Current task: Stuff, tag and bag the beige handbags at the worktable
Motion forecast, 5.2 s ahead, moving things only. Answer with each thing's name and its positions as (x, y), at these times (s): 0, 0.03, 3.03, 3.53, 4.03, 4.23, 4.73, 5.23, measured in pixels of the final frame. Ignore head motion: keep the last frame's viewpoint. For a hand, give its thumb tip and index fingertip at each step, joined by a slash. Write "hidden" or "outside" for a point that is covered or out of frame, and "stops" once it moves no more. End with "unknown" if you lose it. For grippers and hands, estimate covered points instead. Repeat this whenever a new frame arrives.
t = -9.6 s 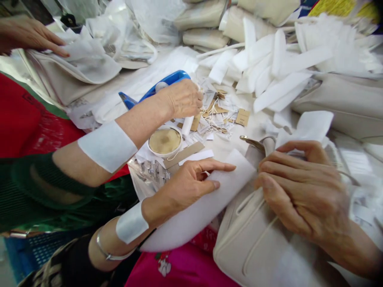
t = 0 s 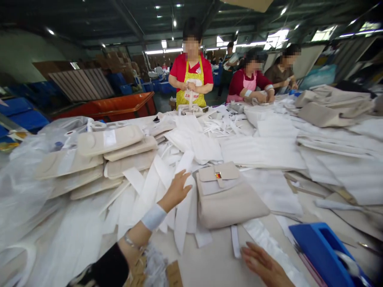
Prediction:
narrow white paper strip: (235, 241) (235, 241) outside hidden hidden hidden hidden hidden
left hand: (189, 184)/(188, 173) (197, 185)/(197, 174) unknown

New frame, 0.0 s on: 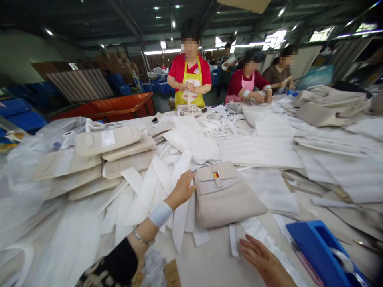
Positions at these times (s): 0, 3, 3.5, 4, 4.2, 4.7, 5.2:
narrow white paper strip: (233, 240) outside hidden hidden hidden hidden hidden
right hand: (250, 244)/(244, 235) outside unknown

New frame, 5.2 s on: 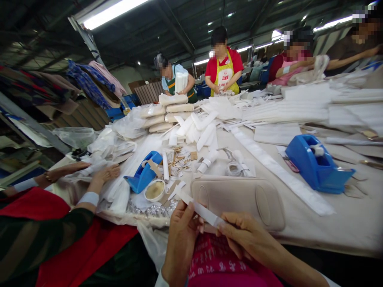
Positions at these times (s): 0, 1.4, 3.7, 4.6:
narrow white paper strip: (202, 210) (201, 262) (178, 185) (178, 185)
left hand: (198, 205)/(199, 204) (198, 270)/(207, 263) (190, 179)/(193, 175) (211, 195)/(200, 184)
right hand: (214, 221)/(220, 240) (206, 260)/(211, 278) (291, 196)/(286, 181) (242, 173)/(237, 172)

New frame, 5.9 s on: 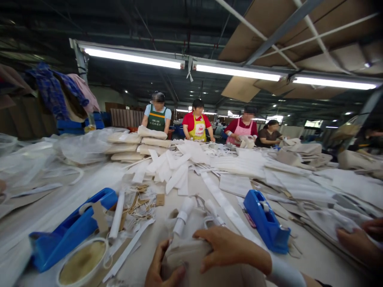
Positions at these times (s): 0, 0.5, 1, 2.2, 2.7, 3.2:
beige handbag: (206, 265) outside (201, 283) (221, 248) (228, 243) (234, 254)
right hand: (200, 273)/(197, 244) (204, 269)/(201, 253) (208, 271)/(205, 255) (264, 263)/(252, 254) (256, 257)/(247, 253) (249, 255)/(243, 251)

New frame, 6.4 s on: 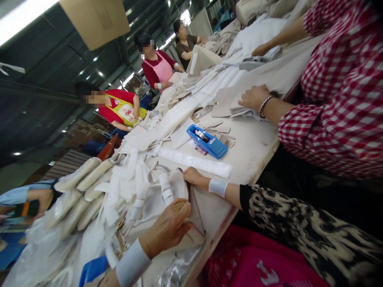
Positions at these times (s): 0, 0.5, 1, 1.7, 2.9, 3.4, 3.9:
beige handbag: (168, 215) (163, 216) (159, 215) (160, 218) (171, 239) (174, 238) (174, 235)
left hand: (193, 223)/(191, 224) (191, 222)/(190, 225) (193, 223)/(186, 222) (191, 223)/(187, 217) (170, 235)/(169, 206) (136, 258)/(136, 243) (143, 249)/(147, 241)

